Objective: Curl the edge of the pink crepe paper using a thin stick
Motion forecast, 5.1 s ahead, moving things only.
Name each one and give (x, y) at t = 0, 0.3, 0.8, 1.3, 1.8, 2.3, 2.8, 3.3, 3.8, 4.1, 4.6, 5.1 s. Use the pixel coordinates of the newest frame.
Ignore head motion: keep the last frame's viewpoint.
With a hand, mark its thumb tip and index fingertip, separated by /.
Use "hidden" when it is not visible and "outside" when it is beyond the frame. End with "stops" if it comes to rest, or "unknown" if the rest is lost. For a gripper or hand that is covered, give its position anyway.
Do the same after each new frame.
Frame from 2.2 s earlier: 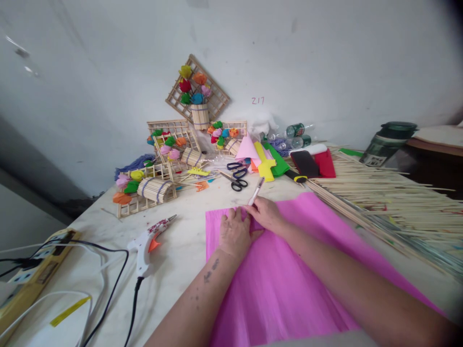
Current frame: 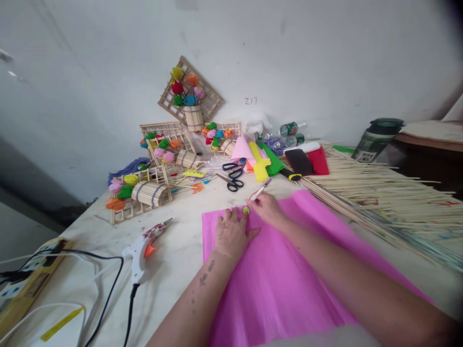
left hand: (258, 229)/(248, 211) (258, 229)/(248, 211) (258, 229)/(248, 211) (259, 229)/(248, 211) (258, 229)/(248, 210) (259, 228)/(248, 211) (258, 229)/(247, 213) (252, 223)/(248, 212) (248, 222)/(247, 214) unknown

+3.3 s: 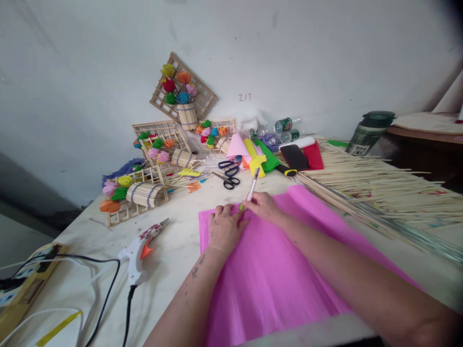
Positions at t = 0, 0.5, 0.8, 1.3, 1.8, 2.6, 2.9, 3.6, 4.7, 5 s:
white pen: (252, 186) (251, 189) (250, 190) (253, 189) (251, 189) (250, 193) (251, 191) (250, 193) (257, 192) (261, 203)

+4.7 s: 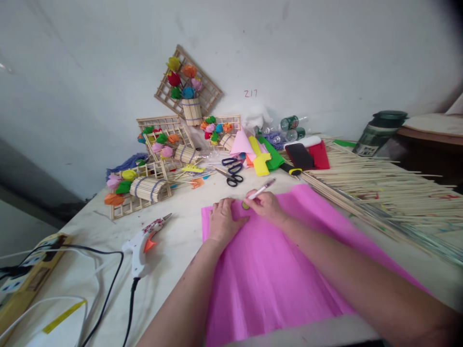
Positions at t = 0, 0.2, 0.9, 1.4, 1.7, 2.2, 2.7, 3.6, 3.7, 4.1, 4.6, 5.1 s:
pink crepe paper sheet: (285, 262) (285, 262) (283, 262) (284, 261) (284, 260) (286, 258) (285, 237) (280, 239) stops
white pen: (260, 190) (265, 201) (260, 210) (264, 205) (262, 214) (264, 208) (263, 194) (246, 194) (238, 202) (228, 229) (232, 218) (232, 216)
small yellow-green disc: (245, 205) (245, 205) (245, 205) (245, 205) (246, 205) (248, 196) (250, 186) (230, 183) (224, 188) (217, 198) (208, 208) (211, 210)
left hand: (245, 216)/(235, 201) (212, 201)/(206, 190) unknown
right hand: (245, 200)/(245, 201) (250, 197)/(245, 194) (248, 203)/(243, 197) (253, 205)/(244, 197) (249, 206)/(241, 204) (253, 198)/(247, 195) (256, 184)/(250, 181) (241, 181)/(234, 177) (234, 188)/(227, 184) (218, 207)/(212, 207) (225, 204)/(217, 200) (224, 206)/(217, 203)

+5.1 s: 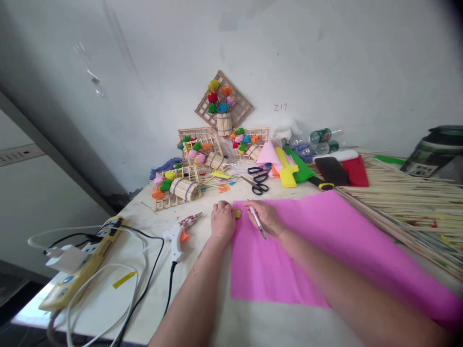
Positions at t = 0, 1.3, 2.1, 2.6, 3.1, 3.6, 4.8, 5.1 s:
white pen: (258, 222) (257, 224) (257, 224) (262, 206) (258, 197) (254, 197) (247, 198) (249, 198)
left hand: (233, 210)/(233, 211) (239, 216)/(232, 213) (239, 216)/(237, 212) (251, 226)/(240, 214) (253, 227)/(239, 215) stops
right hand: (251, 211)/(244, 207) (247, 216)/(241, 214) (248, 216)/(240, 213) (247, 205)/(244, 203) (245, 205)/(242, 202) (238, 201)/(237, 202) (235, 206)/(237, 209) (236, 204)/(237, 207)

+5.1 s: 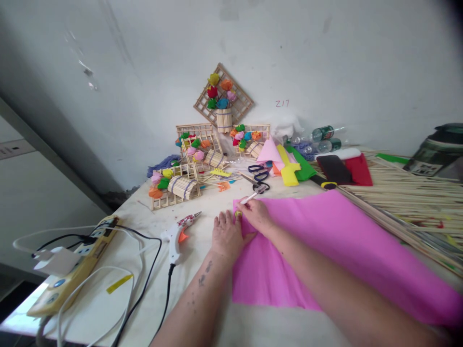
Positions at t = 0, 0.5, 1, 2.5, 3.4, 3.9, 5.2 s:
white pen: (250, 197) (252, 198) (251, 194) (245, 194) (243, 195) stops

